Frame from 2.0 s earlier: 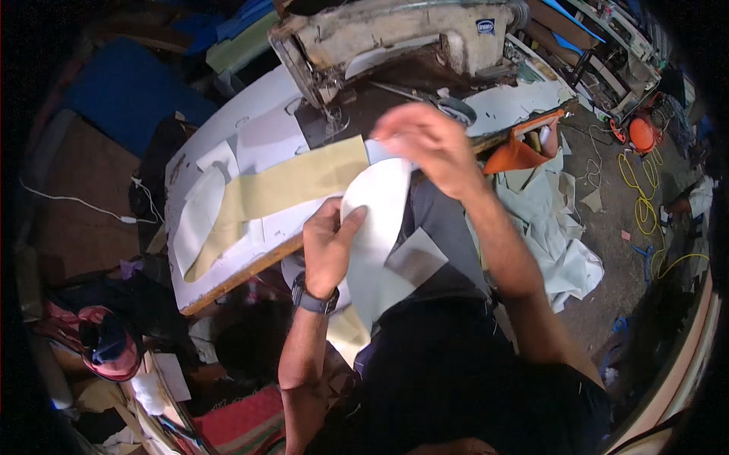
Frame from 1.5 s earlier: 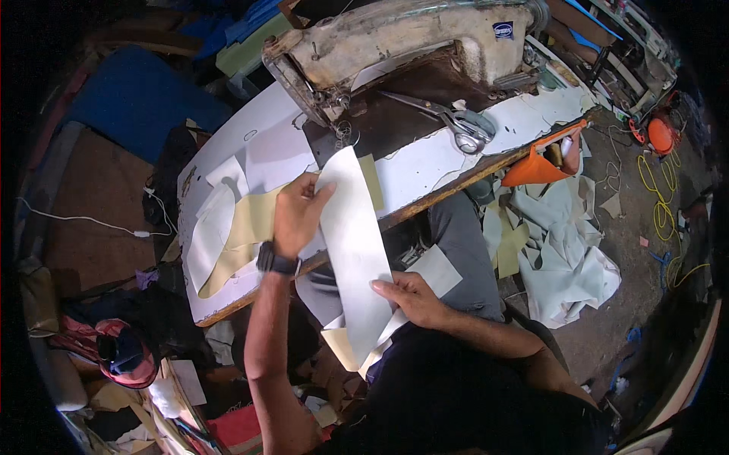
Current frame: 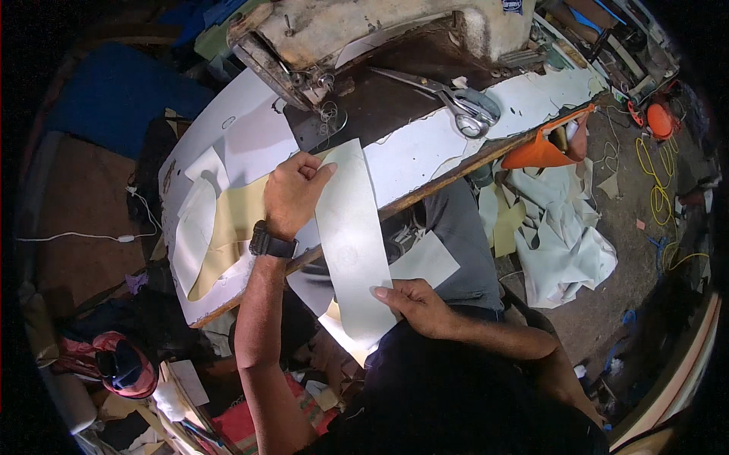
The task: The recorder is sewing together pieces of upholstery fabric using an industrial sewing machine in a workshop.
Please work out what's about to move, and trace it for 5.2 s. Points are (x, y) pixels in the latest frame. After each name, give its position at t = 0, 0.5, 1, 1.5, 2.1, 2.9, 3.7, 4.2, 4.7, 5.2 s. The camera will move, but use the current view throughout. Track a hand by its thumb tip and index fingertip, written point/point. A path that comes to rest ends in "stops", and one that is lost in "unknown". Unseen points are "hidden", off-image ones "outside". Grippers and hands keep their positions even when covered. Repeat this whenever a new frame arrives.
white fabric strip: (353, 239) (351, 239) (353, 236) (350, 222) (349, 217) (351, 217) (335, 219) (339, 219) stops
long beige-backed fabric strip: (233, 218) (233, 217) (230, 209) (213, 212) (202, 218) (208, 213) (228, 206) (220, 212) stops
white sewing thread: (330, 118) (330, 118) (330, 118) (330, 118) (363, 112) (369, 102) stops
left hand: (332, 169)/(317, 171) (330, 167)/(318, 167) (328, 169)/(335, 158) (316, 165)/(323, 151) (324, 171)/(332, 154) (321, 170)/(331, 152) (318, 163)/(323, 146) (314, 166)/(322, 150) stops
right hand: (377, 290)/(373, 307) (375, 289)/(369, 302) (376, 285)/(372, 302) (386, 243)/(391, 239) (388, 114)/(391, 107) (367, 174)/(364, 157) (360, 255)/(367, 237) (366, 249)/(370, 229) (369, 252)/(368, 223) (371, 250)/(365, 226)

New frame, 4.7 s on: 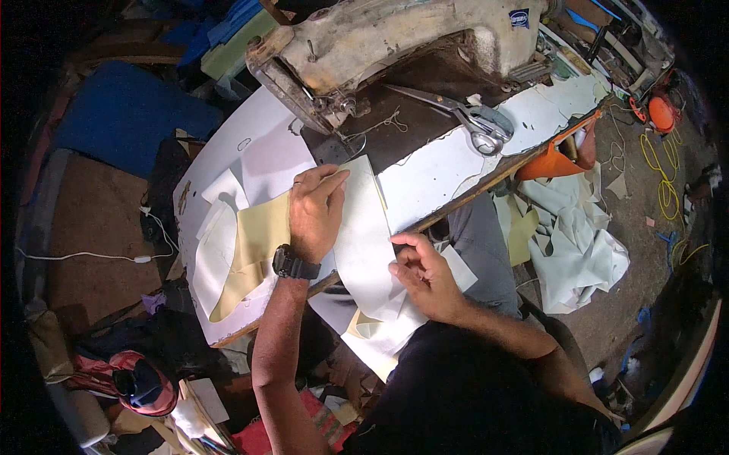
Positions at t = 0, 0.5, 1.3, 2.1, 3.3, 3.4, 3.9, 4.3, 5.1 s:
white fabric strip: (364, 239) (366, 240) (369, 240) (371, 227) (373, 228) (374, 226) (377, 224) (374, 228) (370, 225)
long beige-backed fabric strip: (252, 237) (254, 235) (252, 234) (246, 227) (227, 240) (228, 236) (235, 220) (245, 219) (235, 237)
white sewing thread: (387, 122) (387, 122) (387, 122) (387, 122) (361, 137) (362, 147) (372, 190) (372, 190) (338, 149)
left hand: (339, 188)/(345, 175) (341, 188)/(346, 174) (343, 188)/(348, 172) (336, 174)/(339, 158) (346, 174)/(354, 155) (349, 169)/(352, 150) (355, 179)/(358, 159) (350, 182)/(353, 161) (335, 170)/(337, 157)
right hand: (393, 270)/(392, 242) (395, 269)/(389, 246) (397, 269)/(391, 249) (407, 255)/(400, 235) (367, 141)/(364, 133) (369, 155)/(372, 150) outside outside (542, 70)/(535, 63)

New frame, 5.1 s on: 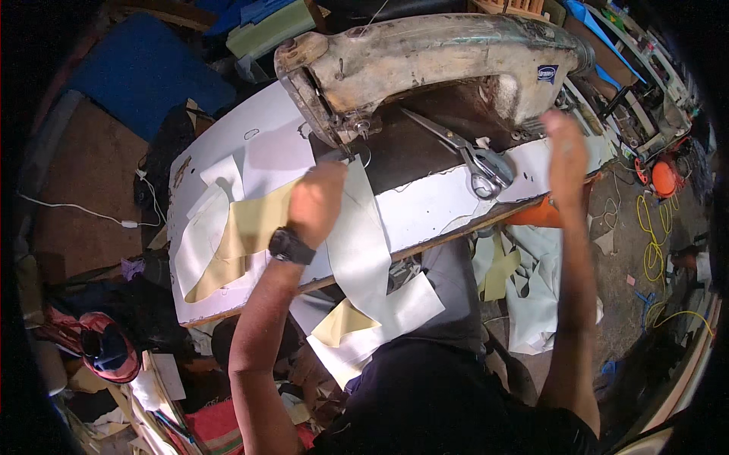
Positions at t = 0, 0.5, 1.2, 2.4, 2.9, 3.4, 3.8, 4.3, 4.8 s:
white fabric strip: (360, 241) (360, 241) (361, 249) (365, 242) (364, 238) (365, 237) (363, 236) (362, 228) (362, 225)
long beige-backed fabric strip: (244, 227) (244, 227) (255, 227) (235, 208) (236, 204) (236, 204) (239, 199) (240, 190) (235, 187)
white sewing thread: (345, 163) (316, 154) (303, 148) (303, 148) (303, 148) (303, 148) (303, 148) (303, 148) hidden
left hand: (337, 181)/(342, 169) (280, 147)/(274, 140) (343, 217)/(353, 202) (351, 220)/(367, 206) (352, 221)/(368, 206) (351, 212)/(365, 200) (349, 209)/(363, 197) (340, 195)/(358, 183) (335, 181)/(353, 166)
right hand: (558, 127)/(553, 118) (424, 221)/(421, 213) (397, 276)/(382, 247) (410, 256)/(405, 211) (525, 162)/(539, 130) (523, 163)/(540, 129) unknown

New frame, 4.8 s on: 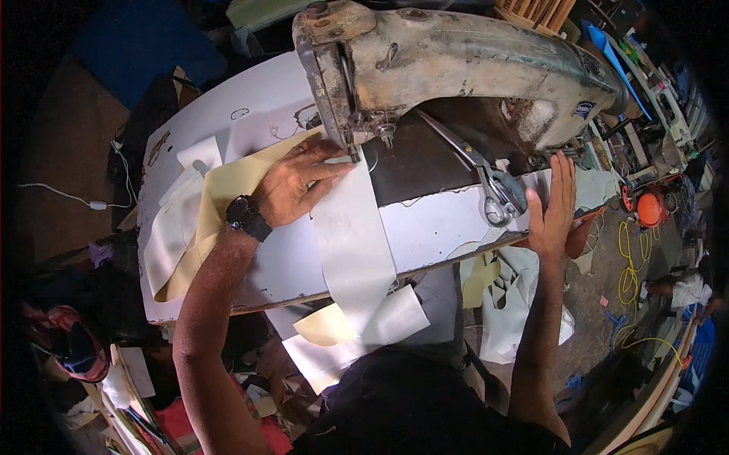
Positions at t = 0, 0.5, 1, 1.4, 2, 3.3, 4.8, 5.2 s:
white fabric strip: (353, 233) (352, 231) (356, 227) (360, 222) (362, 216) (321, 271) (329, 270) (358, 279)
long beige-backed fabric strip: (216, 196) (215, 194) (210, 197) (216, 199) (214, 206) (200, 249) (209, 247) (214, 251)
large metal scissors: (484, 175) (484, 175) (484, 175) (484, 175) (484, 175) (484, 175) (421, 257) (493, 190)
sewing machine handwheel: (616, 98) (616, 98) (616, 98) (610, 87) (612, 85) (649, 134) stops
left hand: (327, 180)/(350, 166) (324, 169)/(346, 154) (323, 165)/(345, 153) (332, 167)/(336, 138) (331, 170)/(333, 147) (285, 264)/(287, 246) (304, 254)/(316, 241) (331, 280)/(348, 263)
right hand: (531, 189)/(555, 156) (535, 180)/(546, 158) (576, 151)/(575, 141) (605, 54)/(596, 61) (611, 62)/(597, 61) (592, 34)/(594, 38) (429, 277)/(447, 276) (498, 210)/(507, 185)

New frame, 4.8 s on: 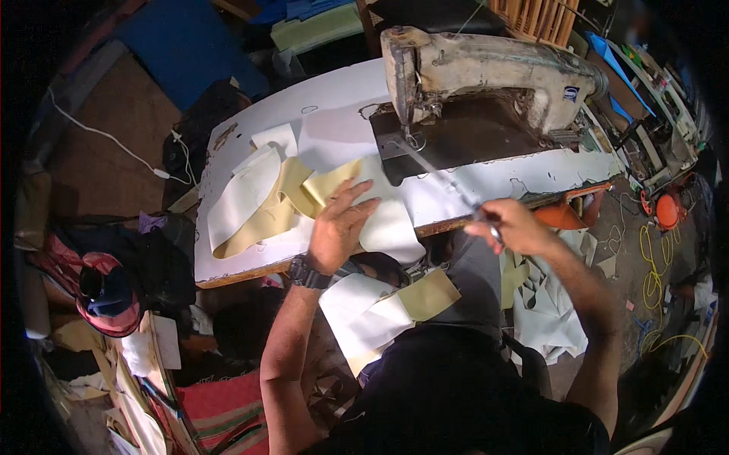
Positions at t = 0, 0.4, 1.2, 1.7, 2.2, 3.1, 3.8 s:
white fabric strip: (387, 225) (415, 222) (418, 194) (392, 241) (232, 321) (242, 413) (297, 237)
long beige-backed fabric strip: (285, 199) (294, 195) (335, 207) (252, 134) (85, 352) (271, 284) (184, 316)
large metal scissors: (465, 199) (513, 152) stops
left hand: (367, 212)/(379, 199) (392, 226)/(408, 205) (385, 226)/(395, 129) (233, 89)/(227, 86) unknown
right hand: (470, 228)/(484, 232) (520, 177)/(524, 158) (430, 151)/(416, 145) (372, 180)/(377, 132) (289, 293)/(280, 275) (293, 206)/(281, 202) (415, 254)/(407, 239)

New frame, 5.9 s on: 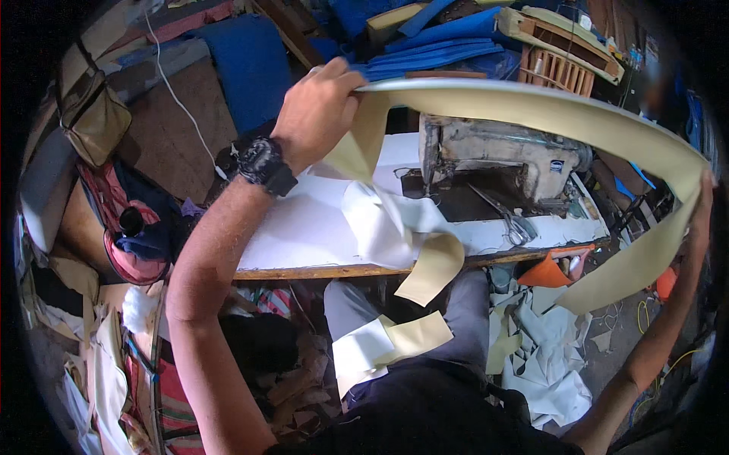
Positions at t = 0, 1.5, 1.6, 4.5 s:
white fabric strip: (649, 216) (514, 304) (506, 303) (365, 264)
long beige-backed fabric strip: (370, 159) (353, 232) (346, 204) (248, 153)
left hand: (345, 94)/(350, 86) (308, 173)/(313, 182) (293, 140)/(301, 148) (164, 70)/(175, 55)
right hand: (698, 175)/(696, 167) (586, 304)/(582, 297) (571, 319)/(567, 312) (430, 294)/(425, 294)

